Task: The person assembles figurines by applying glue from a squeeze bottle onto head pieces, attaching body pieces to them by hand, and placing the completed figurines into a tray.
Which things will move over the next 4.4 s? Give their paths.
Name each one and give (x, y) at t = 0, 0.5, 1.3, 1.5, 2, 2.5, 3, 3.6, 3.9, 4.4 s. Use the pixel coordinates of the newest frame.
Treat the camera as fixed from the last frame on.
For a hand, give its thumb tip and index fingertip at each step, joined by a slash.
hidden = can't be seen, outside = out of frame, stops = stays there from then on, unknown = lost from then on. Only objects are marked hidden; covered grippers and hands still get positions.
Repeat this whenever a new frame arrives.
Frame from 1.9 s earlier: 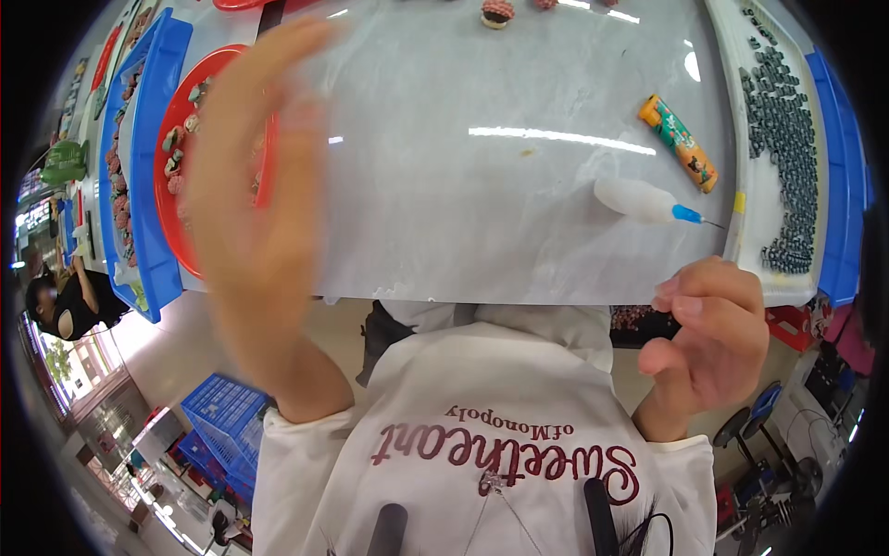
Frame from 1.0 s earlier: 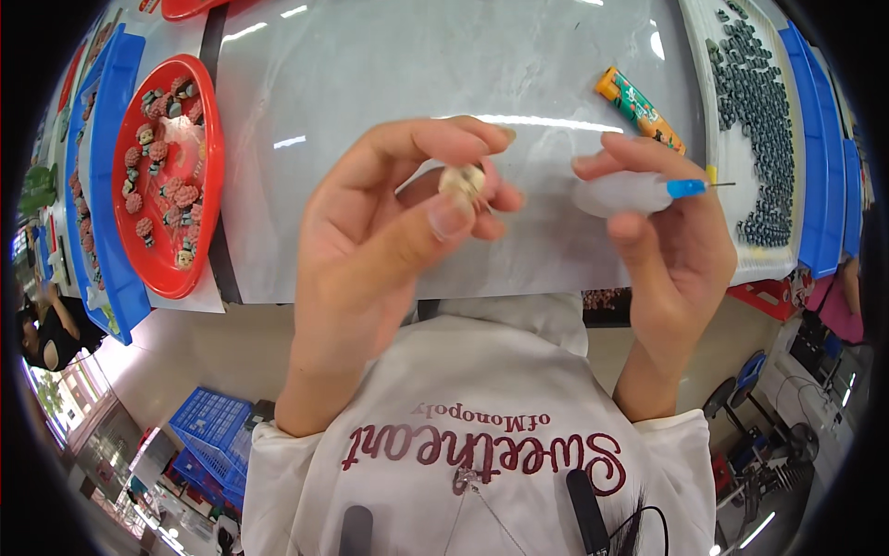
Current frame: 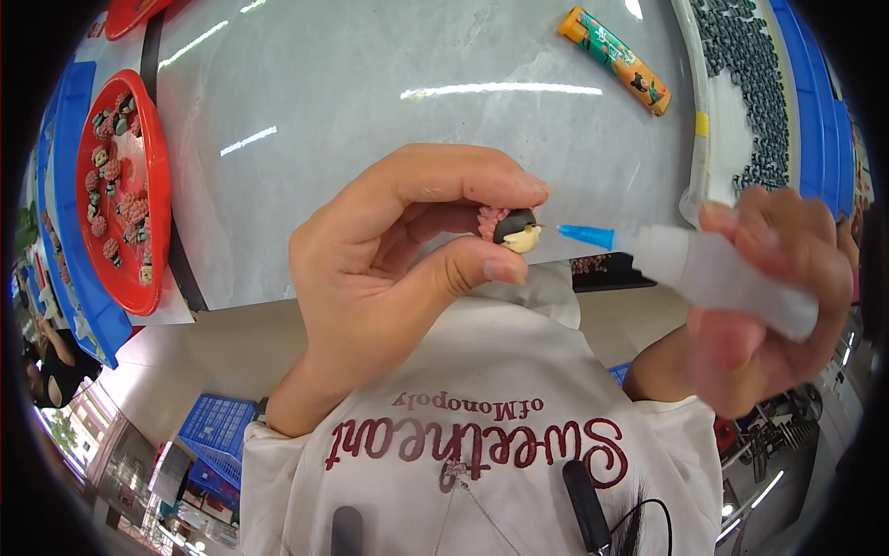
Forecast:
glue squeeze bottle with blue nozzle: (708, 272) (732, 256) (596, 138) stops
pink-haired figurine head: (511, 228) (502, 223) (536, 237) (563, 247) (570, 275) (558, 288) (557, 273) (542, 273) (540, 318) (573, 266)
grey-blue figurine body: hidden hidden (738, 181) (757, 196) (612, 286) (578, 290) (584, 276) (570, 281) (563, 343) (554, 300)
left hand: (534, 284)/(508, 184) (530, 288)/(495, 183) (516, 276)/(499, 196) (543, 294)/(535, 211) (572, 350)/(523, 220) (559, 346)/(529, 250) (561, 291)/(538, 225) (543, 285)/(523, 230) (560, 326)/(501, 168) (533, 324)/(510, 271)
right hand: (692, 366)/(755, 231) (717, 362)/(760, 208) (737, 198)/(744, 174) (744, 209)/(760, 182) (593, 307)/(642, 260) (558, 308)/(613, 298) (548, 302)/(619, 269) (534, 330)/(596, 282) (536, 405)/(547, 262) (525, 331)/(600, 216)

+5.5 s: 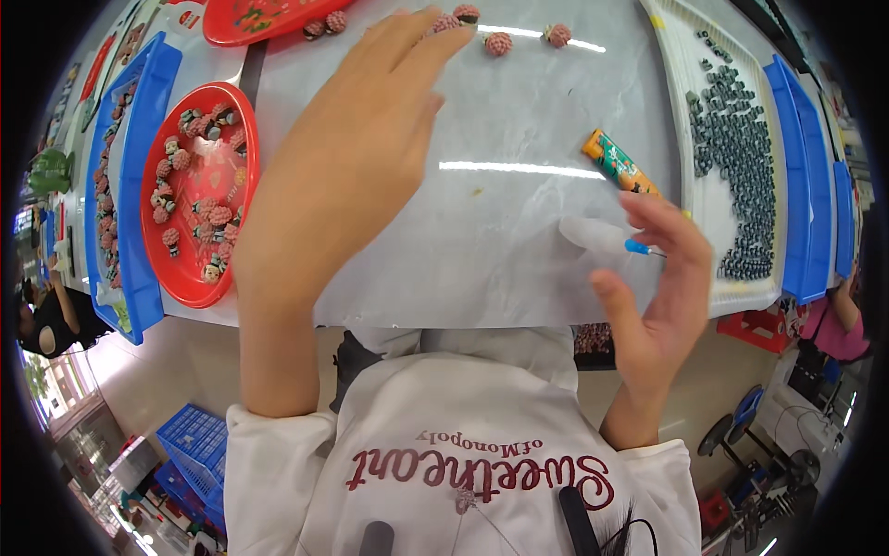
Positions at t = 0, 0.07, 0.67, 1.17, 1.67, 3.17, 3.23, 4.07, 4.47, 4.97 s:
glue squeeze bottle with blue nozzle: (599, 236) (599, 236) (661, 282) (676, 305) (652, 345) (596, 235) stops
pink-haired figurine head: (444, 25) (447, 40) (473, 251) (528, 284) (543, 289) (557, 297) (553, 295) (570, 308) (576, 324) (570, 327)
grey-blue figurine body: hidden hidden hidden hidden hidden hidden (724, 273) (709, 295) (602, 335) (585, 336)
left hand: (428, 92)/(455, 32) (436, 77)/(460, 24) (496, 281)/(495, 231) (536, 324)/(526, 254) (557, 322)/(537, 264) (544, 322)/(536, 279) (542, 319)/(534, 276) (566, 334)/(540, 273) (570, 375)/(555, 290) (567, 378)/(553, 301)
right hand: (601, 265)/(652, 212) (583, 263)/(620, 203) (668, 308)/(658, 230) (714, 374)/(706, 267) (634, 427)/(701, 319) (723, 271)/(729, 263) (727, 271)/(734, 263) (707, 300)/(732, 277) (598, 357)/(620, 337) (577, 353)/(611, 333)

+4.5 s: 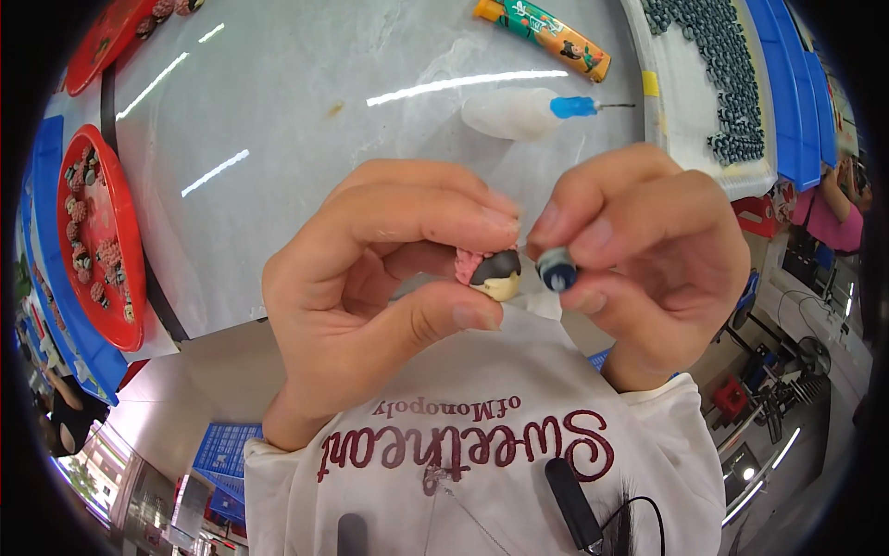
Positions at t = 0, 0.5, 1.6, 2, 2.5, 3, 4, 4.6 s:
pink-haired figurine head: (490, 271) (489, 278) (476, 279) (474, 287) (517, 251) (512, 262) hidden hidden
grey-blue figurine body: (557, 270) (530, 274) (519, 280) (517, 302) (499, 289) (490, 290) hidden hidden
left hand: (509, 350)/(461, 213) (507, 352)/(463, 231) (486, 319)/(452, 247) (472, 364)/(446, 209) (486, 317)/(462, 245) (468, 287)/(469, 275) (172, 94)/(163, 29) (166, 30)/outside
right hand: (558, 304)/(587, 270) (527, 298)/(569, 267) (493, 303)/(554, 263) (508, 389)/(539, 263) (479, 347)/(502, 218) (480, 318)/(511, 229) (583, 527)/(631, 496) (482, 550)/(531, 529)

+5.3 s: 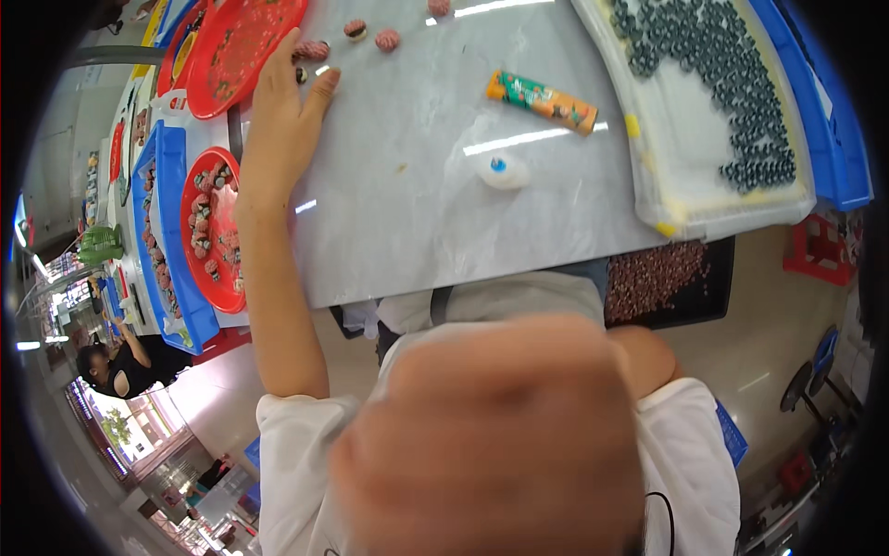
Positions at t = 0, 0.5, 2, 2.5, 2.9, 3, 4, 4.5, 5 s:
pink-haired figurine head: hidden hidden hidden hidden hidden hidden hidden (352, 165) (410, 211)
bunch of pink-haired figurine heads: (317, 53) (399, 47) hidden hidden hidden hidden hidden (334, 139) (334, 139)
left hand: (330, 71)/(295, 36) (439, 38)/outside (380, 98)/(363, 89) (345, 58)/(326, 55) (298, 60)/(273, 46) (276, 75)/(252, 63) (356, 103)/(349, 93) (378, 173)/(361, 150) (416, 228)/(417, 189)
right hand: (406, 483)/(441, 462) (439, 386)/(443, 376) (506, 364)/(468, 379) (485, 346)/(456, 356) (492, 338)/(468, 349) (487, 339)/(464, 348) (513, 327)/(487, 329) (540, 210)/(551, 139) (543, 183)/(536, 142)

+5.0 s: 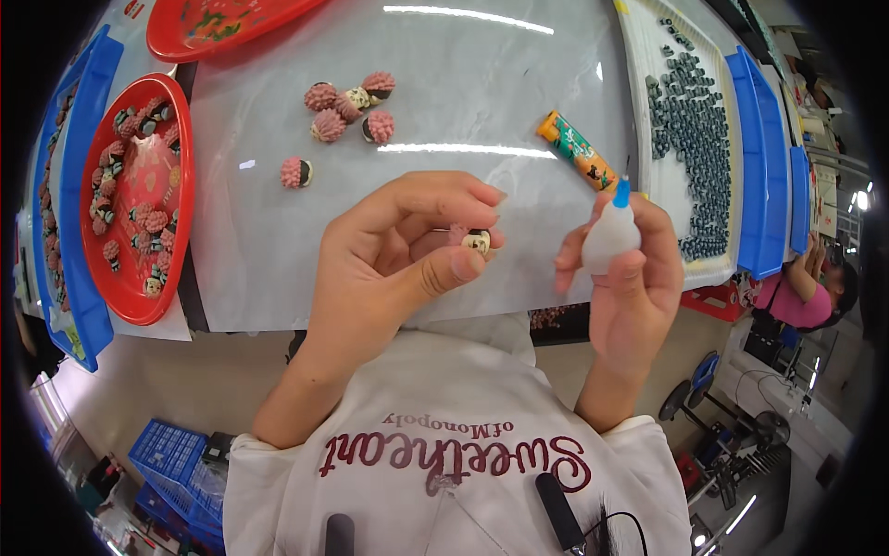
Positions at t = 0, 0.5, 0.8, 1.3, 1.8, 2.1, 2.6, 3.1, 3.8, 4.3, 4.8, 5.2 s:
glue squeeze bottle with blue nozzle: (611, 236) (656, 236) (634, 238) (628, 275) (533, 192) stops
pink-haired figurine head: (471, 242) (479, 244) (481, 248) (478, 242) (470, 235) (473, 237) (475, 240) (517, 309) (527, 332) (532, 327) stops
grey-blue figurine body: hidden hidden hidden hidden hidden hidden hidden (639, 302) (551, 332) (551, 328) (546, 326) (558, 341)
left hand: (480, 266)/(483, 217) (481, 271)/(485, 214) (480, 275)/(483, 217) (480, 267)/(478, 212) (472, 257)/(460, 207) (476, 253)/(458, 206) (476, 257)/(464, 207) (526, 337)/(496, 251) (530, 390)/(500, 297) (541, 376)/(500, 295) (543, 344)/(505, 291) (546, 343)/(510, 268)
right hand: (636, 260)/(602, 205) (708, 277)/(674, 202) (683, 264)/(649, 199) (597, 368)/(658, 261) (532, 224)/(560, 177) (662, 191)/(676, 168) (657, 165)/(666, 153) (636, 334)/(643, 304) (544, 336)/(592, 336) (527, 334)/(584, 335) (525, 329)/(574, 331) (535, 400)/(578, 313)

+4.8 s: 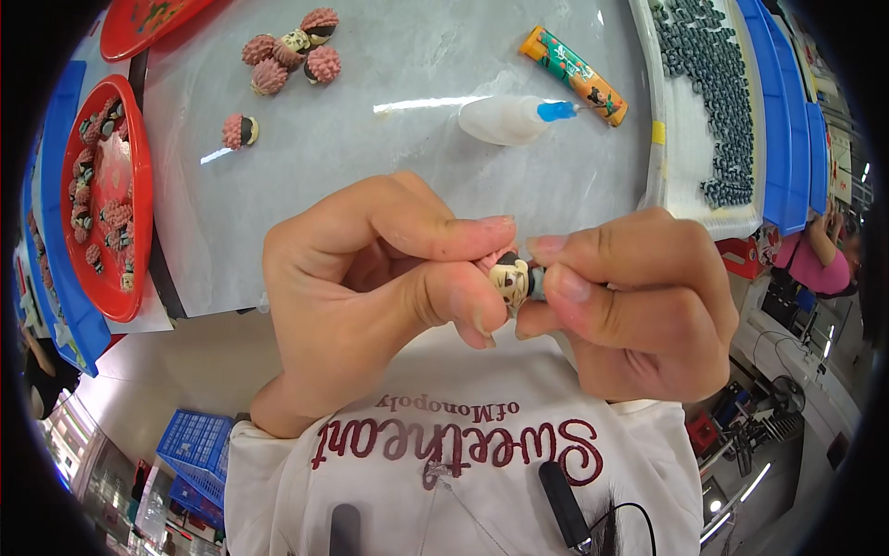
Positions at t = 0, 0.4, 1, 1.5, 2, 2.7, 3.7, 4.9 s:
glue squeeze bottle with blue nozzle: (508, 120) (508, 120) (508, 120) (508, 120) (508, 120) (508, 120) (667, 197) (665, 149)
pink-haired figurine head: (507, 278) (517, 282) (571, 245) (549, 269) (538, 266) hidden hidden hidden
grey-blue figurine body: (538, 282) (553, 304) (549, 274) (530, 295) (521, 288) hidden hidden hidden
pink-haired figurine head: (240, 132) (240, 132) (240, 132) (240, 132) (240, 132) (240, 132) (447, 186) (475, 203)
left hand: (521, 312)/(479, 236) (523, 311)/(486, 206) (533, 293)/(511, 235) (500, 291)/(510, 272) (495, 284)/(497, 274) (142, 176)/(133, 134) (468, 235)/(453, 146) (514, 254)/(474, 174)
right hand: (511, 286)/(575, 289) (524, 385)/(580, 263) (509, 326)/(585, 202) (496, 332)/(558, 228) (482, 324)/(546, 229) (516, 306)/(595, 193) (685, 270)/(678, 139) (648, 198)/(698, 128)

